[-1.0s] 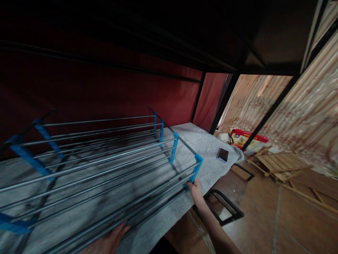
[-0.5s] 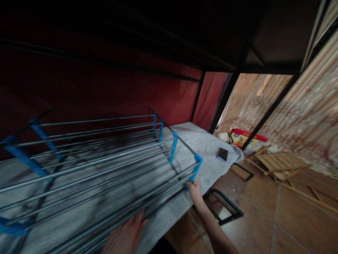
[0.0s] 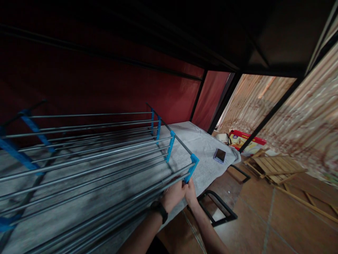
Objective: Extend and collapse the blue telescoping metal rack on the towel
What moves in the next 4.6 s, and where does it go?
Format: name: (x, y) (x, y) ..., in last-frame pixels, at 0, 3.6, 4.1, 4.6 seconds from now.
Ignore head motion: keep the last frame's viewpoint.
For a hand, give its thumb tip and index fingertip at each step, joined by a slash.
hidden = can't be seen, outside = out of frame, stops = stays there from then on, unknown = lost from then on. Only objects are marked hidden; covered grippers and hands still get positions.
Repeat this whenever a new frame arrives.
metal rack with blue plastic brackets: (106, 159) (122, 172) (121, 171) (129, 167)
left hand: (185, 184)/(183, 181) (119, 239)/(114, 238) (119, 239)/(113, 239) (117, 237)/(117, 236)

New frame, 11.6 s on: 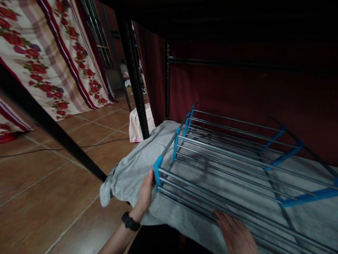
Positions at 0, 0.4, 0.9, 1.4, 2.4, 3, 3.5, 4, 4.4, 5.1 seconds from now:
right hand: (223, 225)/(214, 214) (220, 225)/(214, 215) (225, 222)/(216, 215) (217, 225)/(212, 217) (221, 230)/(207, 217) unknown

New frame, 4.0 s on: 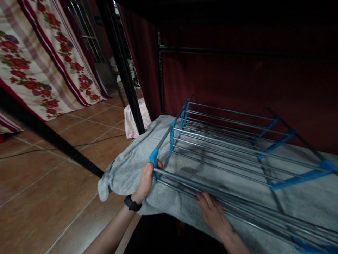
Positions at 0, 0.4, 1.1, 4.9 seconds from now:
metal rack with blue plastic brackets: (224, 156) (224, 156) (223, 155) (234, 152)
right hand: (201, 204)/(196, 197) (202, 203)/(196, 197) (200, 203)/(195, 197) (226, 226)/(213, 214)

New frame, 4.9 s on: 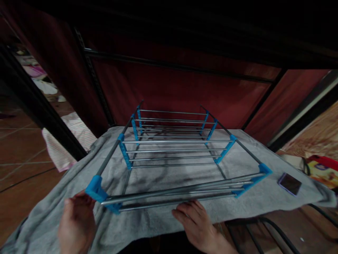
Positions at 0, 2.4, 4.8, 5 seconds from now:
right hand: (185, 218)/(173, 215) (233, 170)/(223, 165) (215, 164)/(214, 161) (215, 164)/(214, 161)

